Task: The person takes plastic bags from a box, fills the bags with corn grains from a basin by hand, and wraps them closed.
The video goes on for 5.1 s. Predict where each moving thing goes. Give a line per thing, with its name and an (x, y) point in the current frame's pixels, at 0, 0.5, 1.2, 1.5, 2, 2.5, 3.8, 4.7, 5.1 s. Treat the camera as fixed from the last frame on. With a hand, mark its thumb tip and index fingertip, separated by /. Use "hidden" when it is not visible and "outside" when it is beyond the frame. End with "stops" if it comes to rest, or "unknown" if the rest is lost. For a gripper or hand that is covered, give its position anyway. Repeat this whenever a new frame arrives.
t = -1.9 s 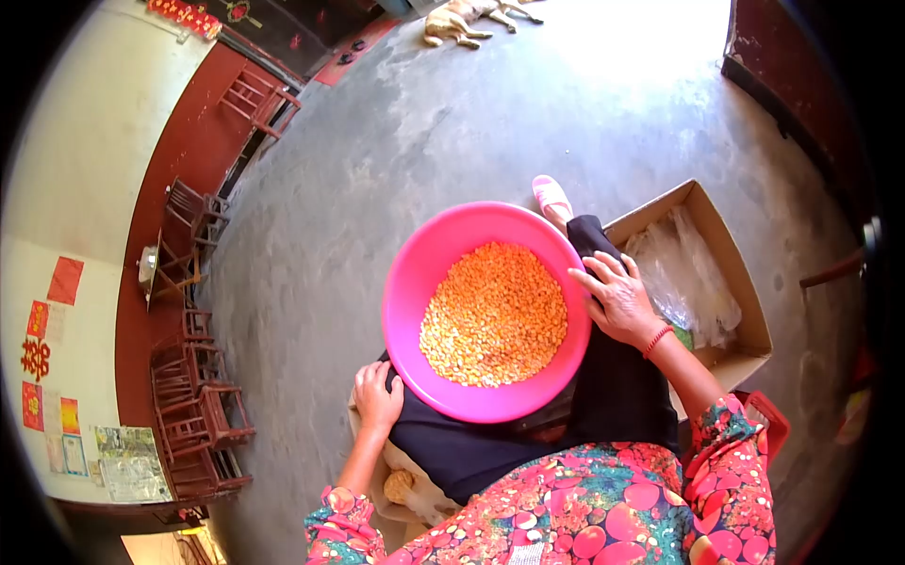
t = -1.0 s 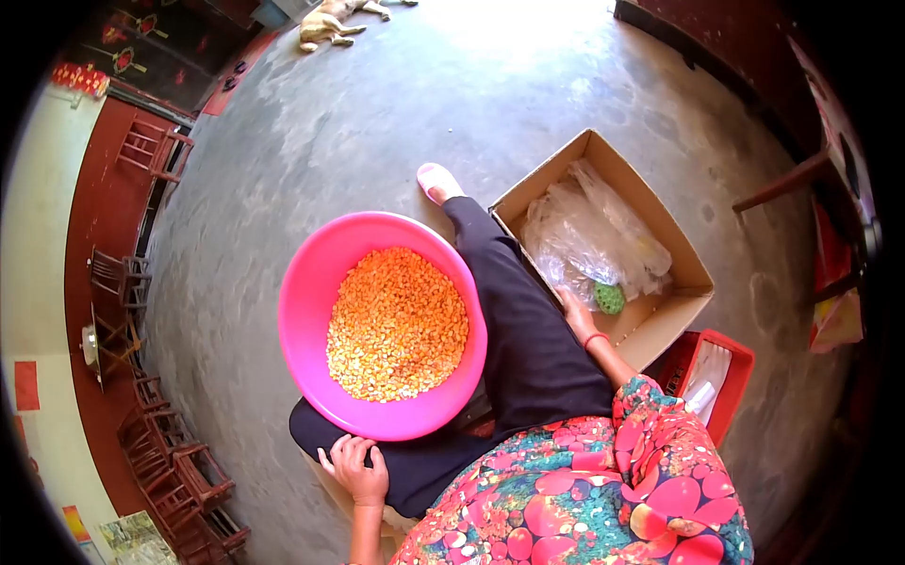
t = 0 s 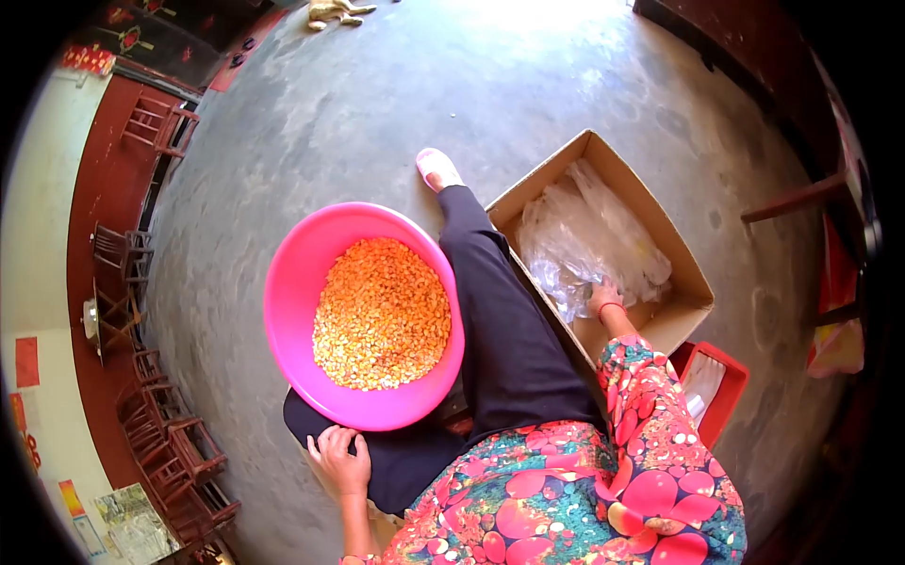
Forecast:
clear plastic bag: (568, 266) (585, 277) (380, 452) (357, 450) (344, 450) (359, 439) (350, 455) (362, 443) (334, 448)
left hand: (358, 438)/(355, 437) (350, 439)/(350, 439) (436, 449)/(369, 409) (348, 453)/(334, 432) (309, 447)/(310, 432) (323, 425)/(325, 409) (314, 461)/(301, 454) (318, 464)/(281, 456) (361, 442)/(341, 432)
right hand: (592, 301)/(591, 288) (611, 282)/(606, 275) (400, 450)/(386, 442) (403, 405)/(384, 361) (413, 386)/(407, 400) (408, 420)/(399, 390) (417, 406)/(404, 381) (362, 357)/(354, 358) (318, 417)/(300, 389)

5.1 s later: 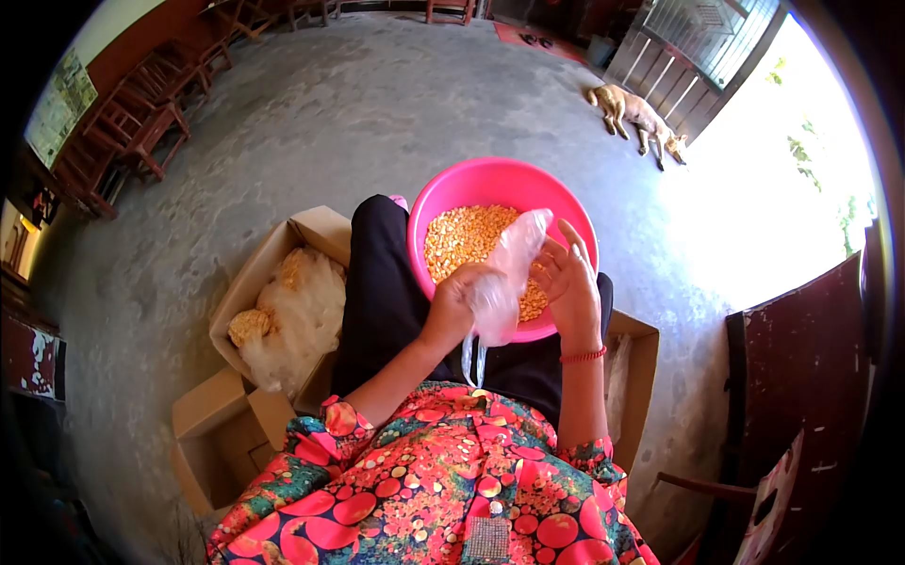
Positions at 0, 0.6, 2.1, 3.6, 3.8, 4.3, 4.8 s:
clear plastic bag: (506, 275) (483, 277) (497, 294) (485, 296) (485, 300) (460, 242) (448, 204)
left hand: (492, 297)/(499, 276) (479, 274)/(490, 273) (480, 268)/(465, 294) (469, 294)/(476, 282) (465, 280)/(473, 279) (384, 218)/(402, 224) (373, 205)/(388, 205)
right hand: (566, 250)/(558, 228) (505, 292)/(523, 283) (532, 293)/(537, 306) (510, 308)/(524, 256) (530, 281)/(528, 276) (557, 248)/(557, 236) (432, 245)/(435, 237)

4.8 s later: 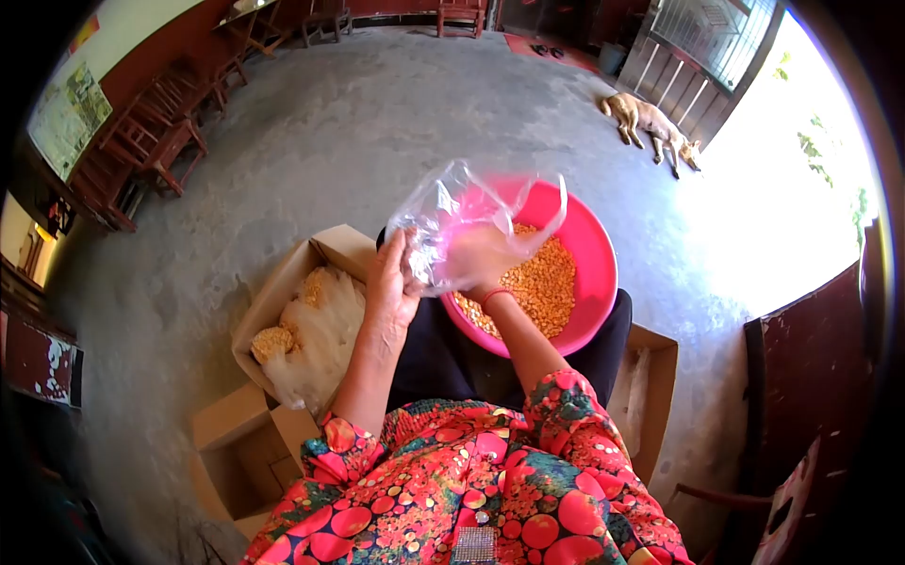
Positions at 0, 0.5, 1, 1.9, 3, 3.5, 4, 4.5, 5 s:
clear plastic bag: (470, 226) (525, 264) (529, 261) (504, 265) (511, 275) (520, 281) stops
left hand: (396, 230)/(411, 230) (488, 256)/(492, 254) (481, 264)/(477, 248) (442, 255)/(440, 226) (471, 284)/(471, 256) (480, 292)/(479, 257) (479, 297)/(482, 267) stops
right hand: (454, 266)/(457, 258) (506, 313)/(499, 298) (535, 298)/(532, 312) (543, 288)/(548, 260) (525, 299)/(521, 293) (519, 330)/(520, 322) (504, 330)/(511, 329) (524, 295)/(516, 292) (506, 319)/(506, 328)

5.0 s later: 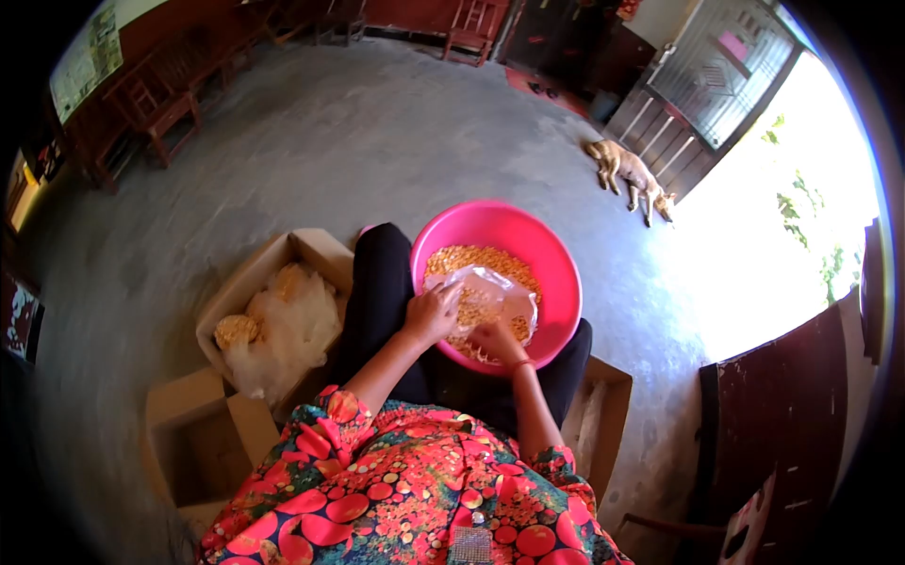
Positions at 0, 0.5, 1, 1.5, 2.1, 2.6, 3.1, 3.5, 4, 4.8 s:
right hand: (472, 334)/(471, 343) (455, 342)/(462, 341) (474, 326)/(469, 324) (467, 304)/(463, 290) (485, 341)/(493, 338) (470, 339)/(473, 344) (491, 313)/(485, 303) (463, 341)/(468, 342) (462, 349)/(469, 351) (479, 334)/(481, 333)

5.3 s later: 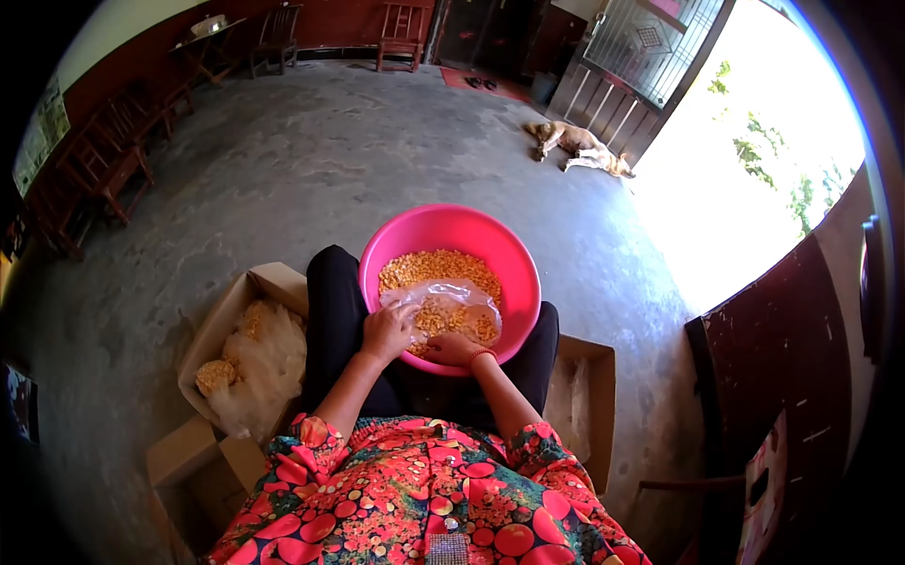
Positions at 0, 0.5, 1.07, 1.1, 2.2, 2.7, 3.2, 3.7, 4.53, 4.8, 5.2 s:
clear plastic bag: (450, 311) (446, 307) (437, 305) (435, 303) (441, 268) stops
left hand: (406, 322)/(416, 311) (407, 320)/(415, 307) (408, 305)/(407, 292) (407, 302)/(405, 290) (405, 280)/(392, 256) (404, 291)/(404, 269) (408, 303)/(415, 289) (407, 301)/(412, 279) (418, 300)/(420, 284) (419, 300)/(422, 286) (411, 300)/(414, 275)
right hand: (426, 353)/(429, 350) (435, 332)/(432, 333) (462, 327)/(462, 324) (459, 333)/(459, 329) (489, 276)/(487, 259) (410, 333)/(412, 323) (434, 325)/(434, 336) (436, 317)/(440, 298) (419, 351)/(425, 348) (425, 329)/(424, 336) (427, 332)/(424, 336)

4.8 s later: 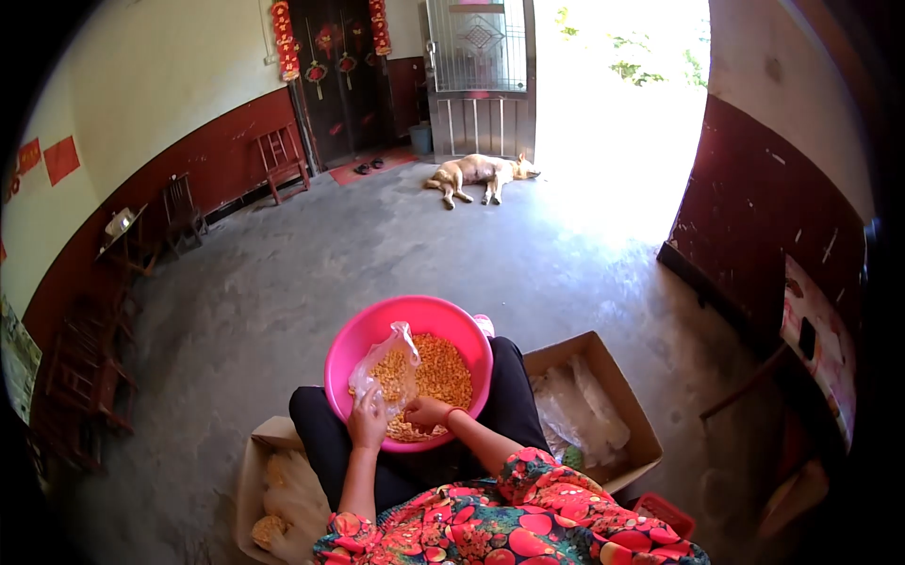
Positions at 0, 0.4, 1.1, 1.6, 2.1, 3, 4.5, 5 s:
left hand: (380, 399)/(377, 386) (376, 401)/(367, 381) (369, 406)/(359, 383) (374, 405)/(376, 389) (371, 404)/(361, 386) (367, 406)/(357, 385) (370, 403)/(370, 390) (372, 405)/(369, 388)
right hand: (404, 417)/(407, 423) (407, 418)/(408, 423) (383, 380)/(381, 379) (440, 412)/(441, 405) (428, 410)/(430, 415) (400, 395)/(400, 405) (397, 389)/(391, 391) (431, 409)/(433, 406)

